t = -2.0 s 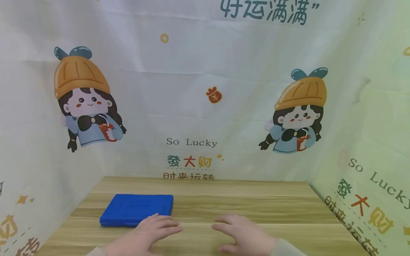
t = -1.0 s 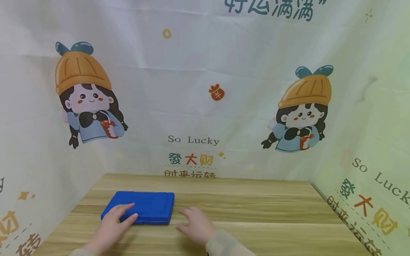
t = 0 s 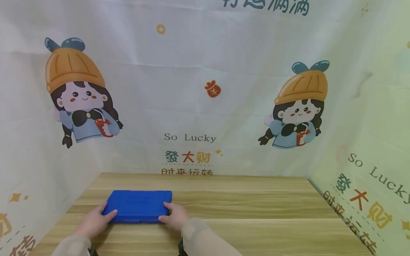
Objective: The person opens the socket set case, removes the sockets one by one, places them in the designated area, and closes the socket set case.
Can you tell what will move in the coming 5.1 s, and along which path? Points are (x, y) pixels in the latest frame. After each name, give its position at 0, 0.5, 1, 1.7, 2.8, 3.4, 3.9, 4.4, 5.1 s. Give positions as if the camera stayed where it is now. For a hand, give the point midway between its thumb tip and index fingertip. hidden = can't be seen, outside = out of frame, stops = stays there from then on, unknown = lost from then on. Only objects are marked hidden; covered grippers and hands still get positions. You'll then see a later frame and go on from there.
blue plastic socket set case: (138, 206) (152, 206) (170, 207) (190, 208) (198, 207) stops
left hand: (115, 199) (129, 202) (147, 204) (165, 207) (178, 206) (184, 208) stops
right hand: (160, 203) (173, 204) (191, 205) (210, 208) (217, 206) (218, 206) (200, 212) (195, 214) (201, 210)

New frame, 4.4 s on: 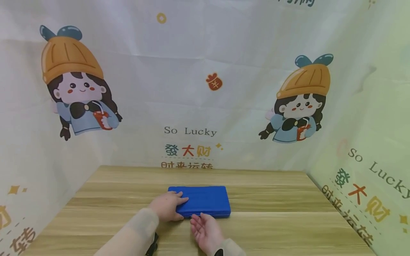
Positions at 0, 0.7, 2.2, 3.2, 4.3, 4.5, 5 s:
left hand: (183, 203) (183, 203) (183, 203) (182, 199) (181, 201) (181, 202) (180, 227)
right hand: (195, 208) (201, 204) (195, 205) (195, 204) (205, 201) stops

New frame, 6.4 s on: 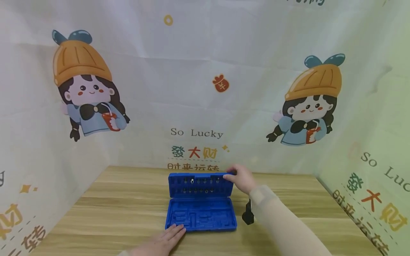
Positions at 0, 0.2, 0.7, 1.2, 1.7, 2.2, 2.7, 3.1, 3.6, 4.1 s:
left hand: (182, 236) (181, 237) (179, 240) (177, 242) (176, 242) (176, 243) (177, 242) (179, 235) (182, 226) (183, 227)
right hand: (218, 171) (220, 168) (223, 169) (223, 179) (223, 187) (223, 188) (222, 211) (223, 222) (224, 222) (219, 199)

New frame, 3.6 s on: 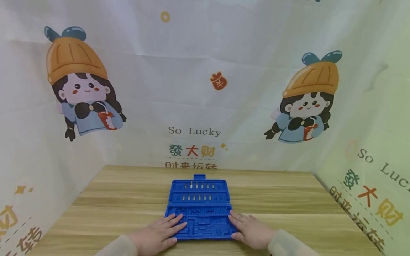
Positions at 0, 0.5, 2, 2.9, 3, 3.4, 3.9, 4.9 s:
small silver bit socket: (213, 186) (213, 186) (216, 187) (215, 186) (215, 186) (216, 183) (222, 179) (242, 192)
right hand: (222, 220) (217, 197) (211, 184) (209, 184) (209, 184) (209, 181) (215, 177) (234, 188)

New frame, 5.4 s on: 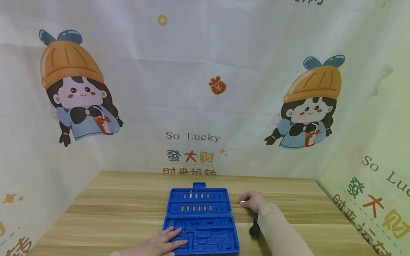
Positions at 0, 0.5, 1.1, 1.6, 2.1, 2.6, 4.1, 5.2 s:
small silver bit socket: (208, 195) (208, 195) (208, 195) (208, 195) (208, 196) (207, 196) (214, 188) (244, 203)
right hand: (234, 197) (233, 198) (229, 187) (208, 185) (202, 191) (202, 191) (207, 185) (236, 197)

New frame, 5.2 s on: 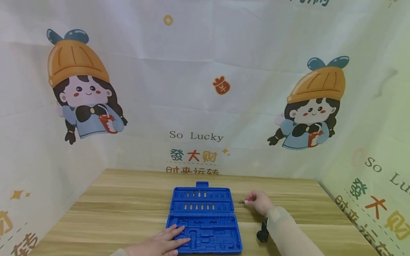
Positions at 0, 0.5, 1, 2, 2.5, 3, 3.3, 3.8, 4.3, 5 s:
small silver bit socket: (205, 194) (205, 194) (205, 194) (205, 194) (205, 195) (204, 195) (205, 194) (205, 195) (205, 193) (212, 189)
right hand: (239, 197) (239, 201) (240, 201) (206, 188) (200, 190) (200, 190) (200, 189) (200, 189) (201, 187) (206, 186)

